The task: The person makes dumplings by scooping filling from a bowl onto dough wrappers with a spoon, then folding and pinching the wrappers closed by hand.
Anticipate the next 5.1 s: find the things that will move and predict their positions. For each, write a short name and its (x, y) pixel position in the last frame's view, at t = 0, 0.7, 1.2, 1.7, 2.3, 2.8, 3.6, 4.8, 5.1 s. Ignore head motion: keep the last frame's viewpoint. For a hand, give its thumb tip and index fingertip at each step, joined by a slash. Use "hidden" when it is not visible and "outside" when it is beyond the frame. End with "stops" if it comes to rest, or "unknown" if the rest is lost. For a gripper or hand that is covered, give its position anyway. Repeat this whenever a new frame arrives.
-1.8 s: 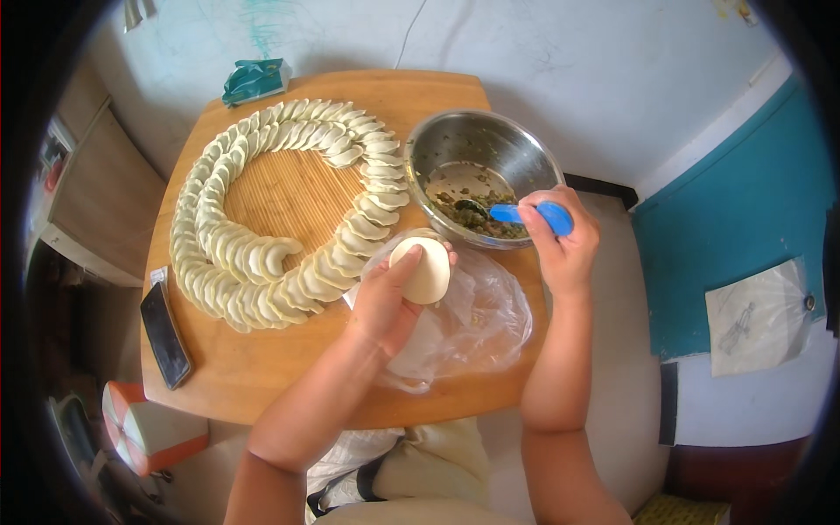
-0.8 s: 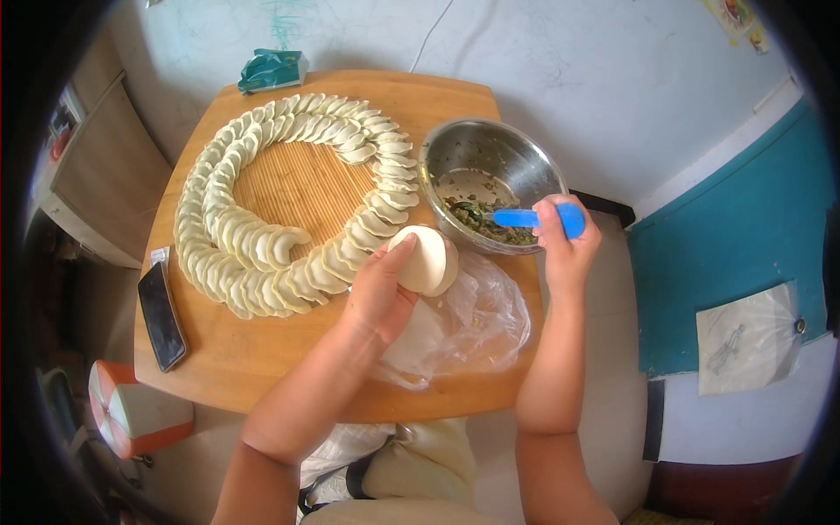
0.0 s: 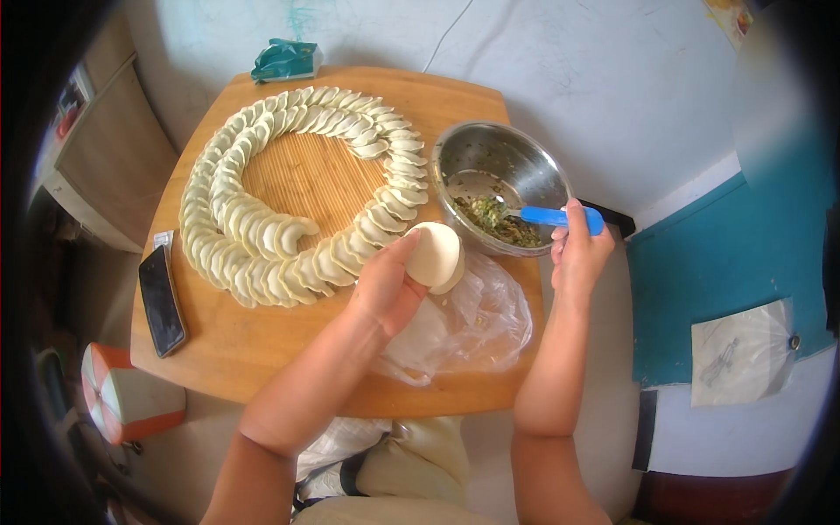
metal spoon with blue handle: (535, 215) (482, 222) (417, 243) (387, 247) (408, 235) (424, 234) (450, 227) (555, 212) (533, 219)
round dough dumpling wrapper: (430, 253) (419, 227) (387, 208) (359, 200) (368, 217) (369, 220) (378, 229) (397, 248) (403, 262)
left hand: (408, 232)/(429, 230) (367, 199)/(428, 191) (330, 182)/(397, 177) (298, 169)/(371, 176) (316, 176)/(388, 186) (319, 178)/(392, 194) (325, 180)/(403, 202) (356, 203)/(420, 224) (377, 227)/(419, 236)
right hand: (570, 200)/(564, 212) (526, 208)/(515, 220) (428, 272)/(435, 263) (415, 288)/(393, 280) (434, 265)/(430, 247) (450, 251)/(451, 236) (484, 251)/(489, 234) (598, 213)/(587, 210) (544, 209)/(545, 214)

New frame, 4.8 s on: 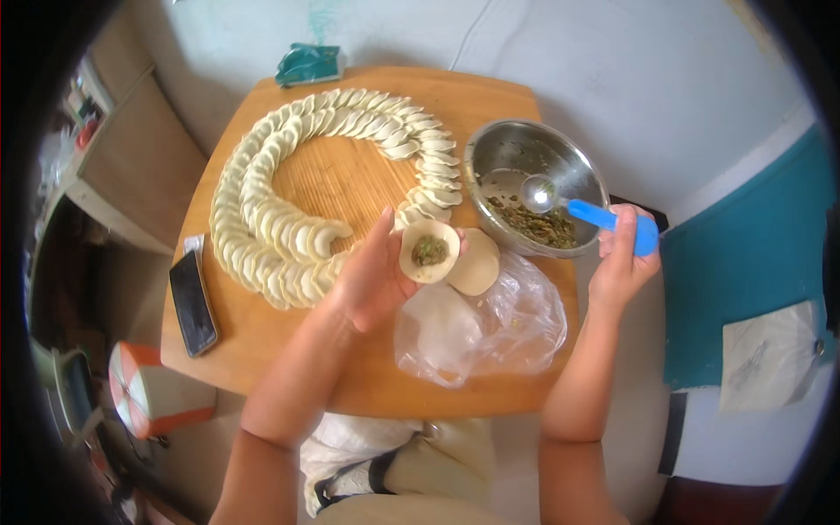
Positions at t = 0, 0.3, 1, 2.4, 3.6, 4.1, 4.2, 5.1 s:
metal spoon with blue handle: (588, 213) (565, 220) (552, 220) (510, 227) (446, 253) (466, 240) (486, 230) (572, 211)
round dough dumpling wrapper: (429, 251) (435, 265) (437, 265) (439, 236) (394, 226) (399, 227) (399, 229) (475, 169)
left hand: (386, 206)/(452, 226) (408, 230)/(451, 238) (410, 232)/(452, 239) (378, 204)/(452, 202) (347, 184)/(420, 198) (352, 183)/(425, 203) (351, 184)/(424, 204) (439, 113)/(499, 153)
right hand: (631, 213)/(619, 210) (577, 209)/(578, 215) (574, 203)/(567, 211) (544, 228)/(540, 229) (463, 297)/(460, 280) (493, 268)/(502, 253) (513, 258)/(522, 246) (590, 230)/(605, 227)

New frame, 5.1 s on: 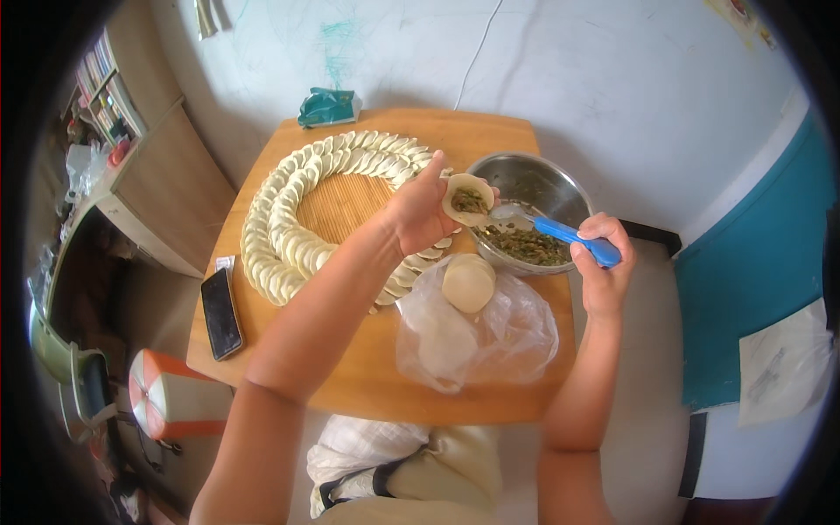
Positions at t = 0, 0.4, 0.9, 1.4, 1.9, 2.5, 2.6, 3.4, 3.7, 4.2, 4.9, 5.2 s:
metal spoon with blue handle: (553, 230) (564, 232) (554, 226) (574, 227) (561, 227) (563, 226) (557, 231) (534, 229) (526, 236) (502, 263) (509, 247) (483, 257)
round dough dumpling wrapper: (469, 199) (479, 192) (485, 197) (481, 195) (488, 200) (486, 201) (487, 204) (475, 223) (447, 251) (437, 267) (433, 257) (424, 249)
left hand: (435, 153)/(490, 184) (450, 146)/(498, 179) (457, 149)/(508, 183) (449, 149)/(497, 180) (456, 155)/(509, 182) (451, 155)/(508, 186) (452, 158)/(509, 188) (425, 163)/(498, 199) (390, 196)/(470, 224) (379, 213)/(465, 239) (385, 217)/(455, 230) (371, 215)/(445, 220)
right hand: (571, 246)/(583, 241) (582, 244)/(592, 244) (573, 242)/(584, 241) (594, 240)/(603, 240) (578, 240)/(588, 238) (580, 243)/(591, 239) (578, 242)/(589, 238) (576, 230)/(579, 227) (563, 259)/(566, 240) (534, 286)/(552, 260) (538, 267)/(552, 256) (505, 277)/(519, 269)

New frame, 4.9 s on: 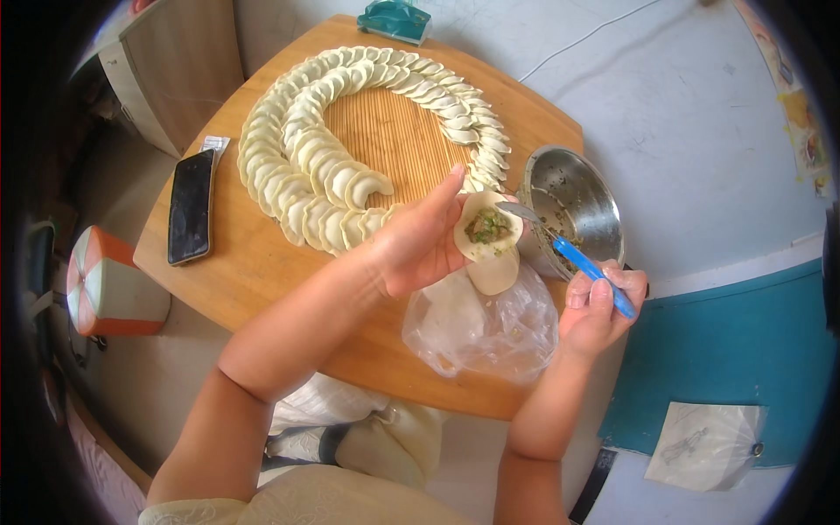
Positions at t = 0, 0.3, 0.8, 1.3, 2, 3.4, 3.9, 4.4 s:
metal spoon with blue handle: (570, 252) (539, 250) (556, 252) (587, 266) (589, 278) stops
round dough dumpling wrapper: (488, 227) (482, 214) (480, 214) (483, 227) (487, 279) (478, 254) (477, 240) (481, 253)
left hand: (457, 162)/(518, 208) (439, 152)/(513, 194) (438, 152)/(512, 195) (450, 159)/(512, 207) (480, 202)/(506, 266) (477, 233)/(499, 240) (457, 232)/(480, 223) (487, 278)/(495, 236)
right hand: (598, 287)/(609, 280) (559, 280)/(575, 279) (590, 273)/(597, 274) (596, 268)/(609, 271) (517, 257)/(520, 254) (487, 261)/(495, 251) (485, 259)/(490, 251) (497, 268)/(506, 260)

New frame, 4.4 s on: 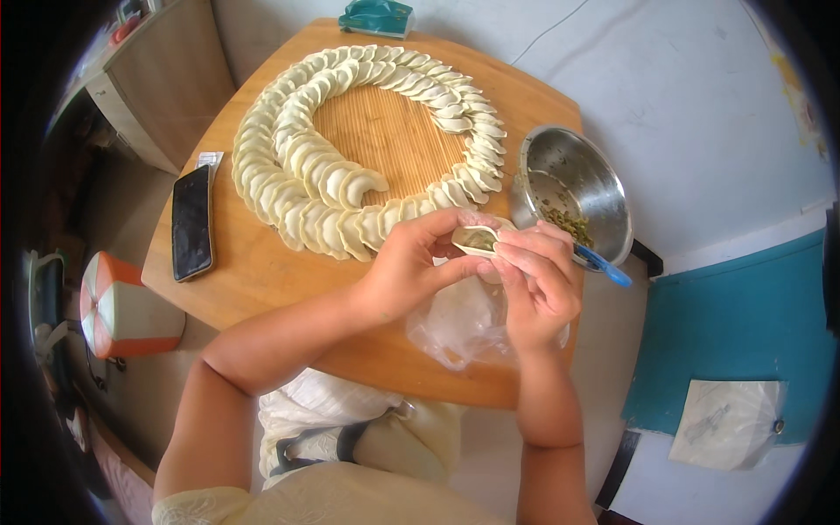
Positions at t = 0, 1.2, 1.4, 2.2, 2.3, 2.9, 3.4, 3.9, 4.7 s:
round dough dumpling wrapper: (478, 241) (478, 259) (474, 252) (479, 235) (477, 236) (475, 242) (478, 245) stops
left hand: (486, 267)/(491, 223) (484, 282)/(497, 244) (485, 278)/(494, 243) (469, 259)/(474, 217) (471, 261)/(476, 220) (477, 263)/(482, 227) (479, 266)/(482, 230) (481, 270)/(489, 237) (485, 271)/(496, 240)
right hand: (495, 256)/(503, 247) (491, 270)/(493, 259) (488, 272)/(498, 252) (498, 254)/(519, 240) (499, 255)/(518, 245) (496, 255)/(511, 241) (495, 252)/(508, 234) (501, 254)/(511, 241) (492, 254)/(500, 238)

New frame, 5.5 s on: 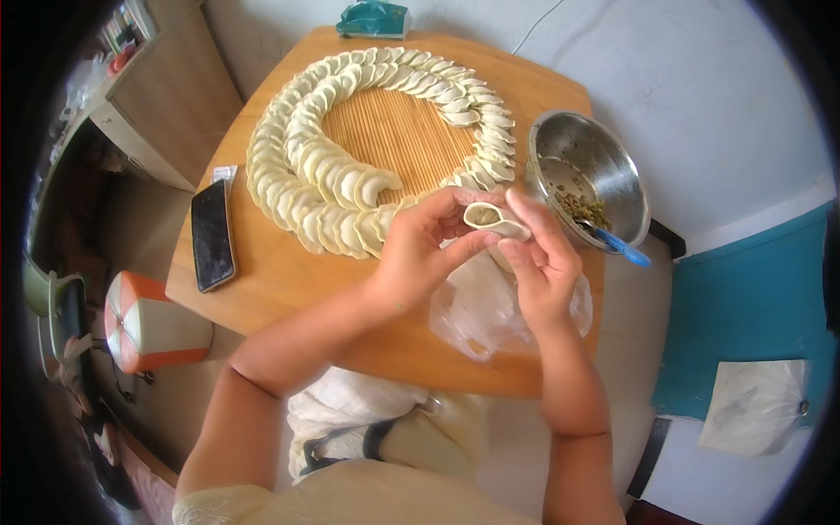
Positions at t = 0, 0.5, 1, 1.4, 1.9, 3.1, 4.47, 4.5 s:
round dough dumpling wrapper: (495, 220) (505, 218) (494, 226) (496, 228) (493, 229) (497, 240) (482, 230) (483, 229)
left hand: (490, 237)/(494, 201) (473, 227)/(470, 202) (463, 221)/(463, 211) (473, 229)/(476, 204) (471, 238)/(479, 218) (474, 237)/(481, 217) (460, 207)/(458, 210) (459, 207)/(457, 209)
right hand: (505, 236)/(513, 194) (525, 237)/(522, 202) (505, 248)/(505, 205) (499, 253)/(502, 208) (492, 253)/(494, 210) (487, 253)/(491, 207) (475, 245)/(492, 214) (476, 245)/(494, 213)

